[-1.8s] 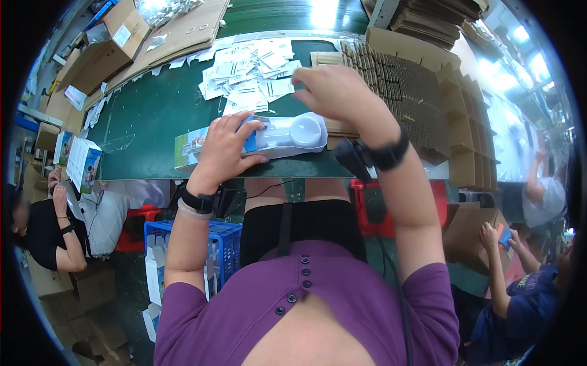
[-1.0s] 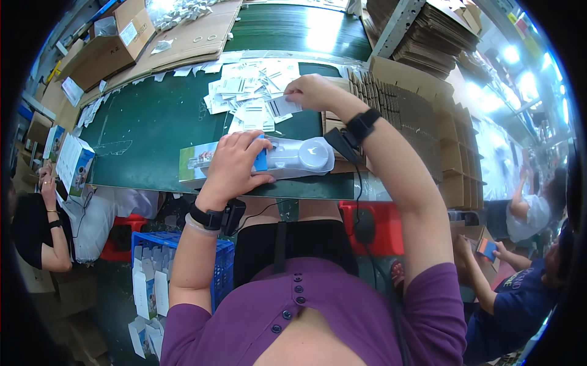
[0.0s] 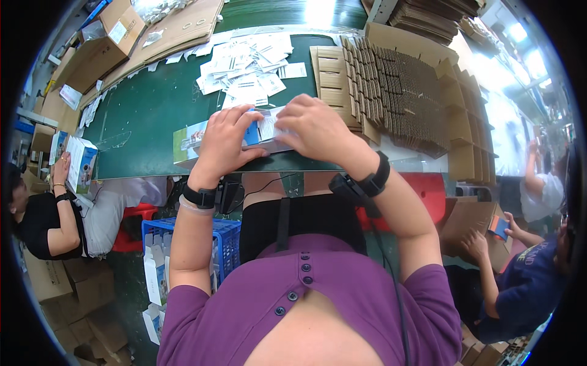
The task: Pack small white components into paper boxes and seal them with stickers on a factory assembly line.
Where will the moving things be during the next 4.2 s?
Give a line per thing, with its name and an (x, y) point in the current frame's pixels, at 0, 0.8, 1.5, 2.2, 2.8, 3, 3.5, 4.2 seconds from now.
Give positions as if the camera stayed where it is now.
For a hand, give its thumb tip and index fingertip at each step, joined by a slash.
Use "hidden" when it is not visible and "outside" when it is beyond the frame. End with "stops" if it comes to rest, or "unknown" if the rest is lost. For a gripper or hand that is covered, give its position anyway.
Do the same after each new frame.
blue and green printed product box: (214, 141) (226, 125) (281, 100) (292, 123) stops
bagged white device in plastic tray: (280, 143) (287, 108) (281, 85) hidden hidden hidden hidden hidden
left hand: (263, 151)/(259, 117) (273, 139)/(256, 92) (291, 129)/(244, 79) (275, 97)/(283, 76) (274, 99)/(276, 89) (273, 99)/(274, 93) (264, 125)/(276, 101) (267, 125)/(264, 113)
right hand: (281, 139)/(281, 126) (298, 127)/(291, 83) (295, 118)/(297, 92) (303, 95)/(295, 79) (316, 86)/(297, 78) (312, 108)/(295, 95) (294, 129)/(285, 110) (312, 121)/(294, 108)

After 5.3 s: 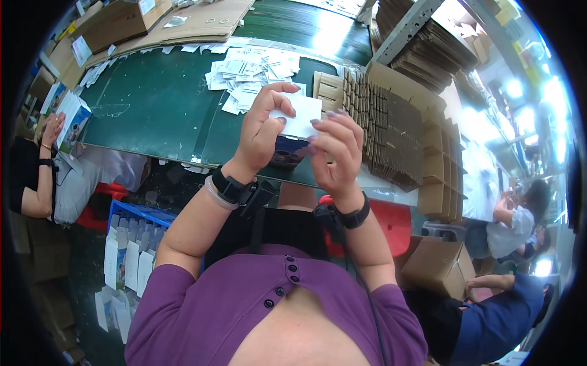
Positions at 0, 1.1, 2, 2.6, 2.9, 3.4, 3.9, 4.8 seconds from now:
blue and green printed product box: (293, 131) (294, 128) (294, 127) (294, 128) (294, 130) (297, 129) (293, 125) (108, 113)
left hand: (278, 120)/(287, 114) (279, 123)/(288, 116) (280, 123)/(289, 117) (278, 124)/(288, 121) (284, 131)/(288, 117) (292, 142)/(294, 121) (285, 163)/(270, 119) (136, 146)/(119, 142)
right hand: (311, 143)/(309, 137) (299, 146)/(296, 137) (303, 146)/(296, 139) (299, 146)/(301, 142) (302, 138)/(313, 125) (305, 140)/(313, 125) (323, 136)/(327, 117) (326, 148)/(319, 146)

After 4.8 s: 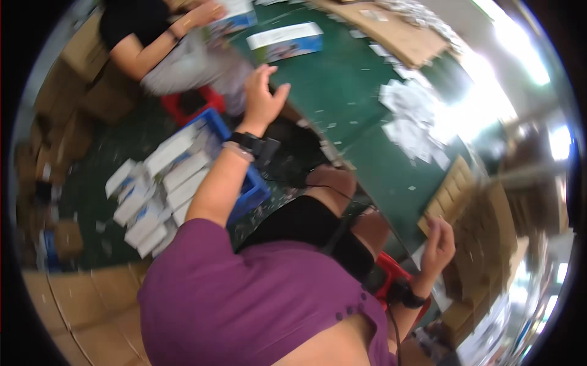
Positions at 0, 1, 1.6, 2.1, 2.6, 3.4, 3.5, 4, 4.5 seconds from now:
blue and green printed product box: (285, 43) (285, 43) (285, 43) (277, 16) (276, 24) stops
blue and green printed product box: hidden (192, 125) (303, 56) (293, 32) (312, 45) (397, 151) (397, 152) (397, 147) (389, 151)
bagged white device in plastic tray: hidden hidden (317, 54) (301, 30) (324, 43) (434, 193) (434, 196) (434, 214) (428, 213)
left hand: (286, 87)/(273, 70) (191, 138)/(182, 115) (299, 64)/(302, 35) (291, 37)/(289, 15) (310, 54)/(310, 24) (373, 165)/(404, 151) (372, 167)/(403, 155) (369, 174)/(403, 162) (369, 180)/(415, 167)
right hand: (436, 225)/(432, 220) (407, 221)/(406, 218) (407, 237)/(408, 233) (406, 238)/(406, 235) (402, 236)/(403, 233) (407, 189)/(421, 168) (407, 192)/(418, 173) (402, 195)/(406, 190) (404, 205)/(402, 202)

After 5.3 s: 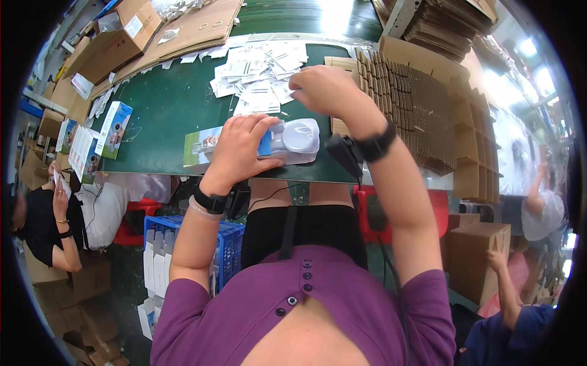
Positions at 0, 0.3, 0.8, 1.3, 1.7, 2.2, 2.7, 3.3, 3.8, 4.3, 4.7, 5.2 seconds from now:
small white folded leaflet: (307, 80) (307, 80) (303, 85) (301, 106) (299, 121) (298, 122) (293, 133) (289, 135) (282, 139) (277, 137) (275, 138) hidden
left hand: (278, 161)/(276, 120) (280, 160)/(277, 119) (280, 160)/(277, 119) (280, 157)/(274, 116) (294, 129)/(286, 122) (289, 125)/(291, 118) (287, 123)/(287, 114) (268, 159)/(260, 113) (269, 160)/(262, 116) stops
right hand: (297, 92)/(298, 88) (310, 87)/(313, 77) (306, 92)/(313, 82) (323, 106)/(317, 99) (318, 129)/(313, 123) (314, 136)/(310, 126) (312, 132)/(309, 121) (313, 146)/(301, 137) (295, 158)/(289, 136) (281, 170)/(279, 141) (283, 171)/(279, 142) (303, 159)/(303, 116)

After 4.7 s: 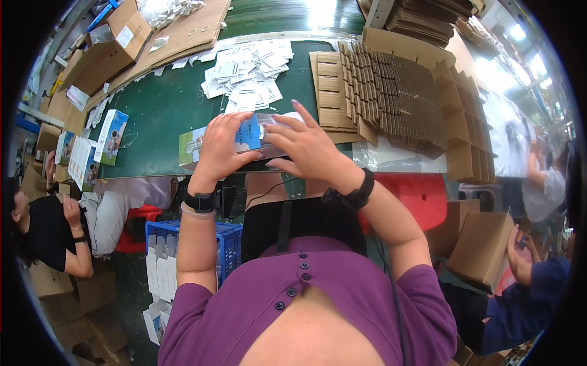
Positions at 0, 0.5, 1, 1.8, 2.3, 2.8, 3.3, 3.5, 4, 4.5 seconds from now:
blue and green printed product box: (218, 142) (219, 140) (250, 105) (277, 118) (276, 115) (259, 115) (289, 105) (226, 112) (236, 113) (275, 126)
bagged white device in plastic tray: (275, 131) (287, 132) (269, 85) (265, 97) hidden hidden hidden hidden hidden hidden
left hand: (260, 153)/(251, 114) (262, 156)/(252, 112) (289, 127)/(243, 81) (241, 103)/(246, 81) (251, 107)/(248, 72) (226, 94)/(231, 65) (252, 81)/(256, 53) (210, 93)/(213, 63) (213, 93)/(214, 62) (248, 99)/(248, 93)
right hand: (275, 163)/(269, 135) (292, 150)/(289, 108) (290, 109)/(285, 59) (294, 95)/(283, 84) (292, 96)/(280, 73) (260, 96)/(260, 75) (285, 46)/(319, 8) (214, 56)/(221, 32) (235, 87)/(233, 71) (290, 107)/(275, 91)

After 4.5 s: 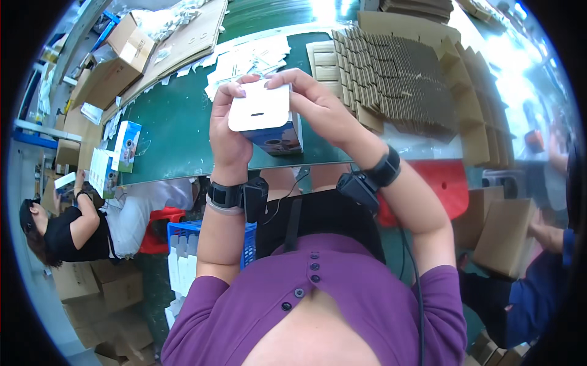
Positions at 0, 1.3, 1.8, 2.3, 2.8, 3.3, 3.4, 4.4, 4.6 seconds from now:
blue and green printed product box: (268, 121) (265, 118) (266, 116) (265, 111) (266, 109) (265, 110) (265, 109) (274, 111) (274, 112)
left hand: (239, 99)/(238, 93) (244, 114)/(249, 90) (248, 113)/(252, 90) (256, 127)/(253, 108) (267, 128)/(257, 119) (265, 126)/(256, 105) (266, 126)/(257, 105) (255, 109)/(261, 102) (253, 110)/(260, 102)
right hand: (281, 101)/(265, 87) (271, 120)/(258, 117) (274, 123)/(259, 107) (284, 122)/(268, 106) (276, 131)/(267, 115) (272, 136)/(274, 113) (271, 135)/(275, 111) (280, 124)/(274, 116) (281, 124)/(274, 115)

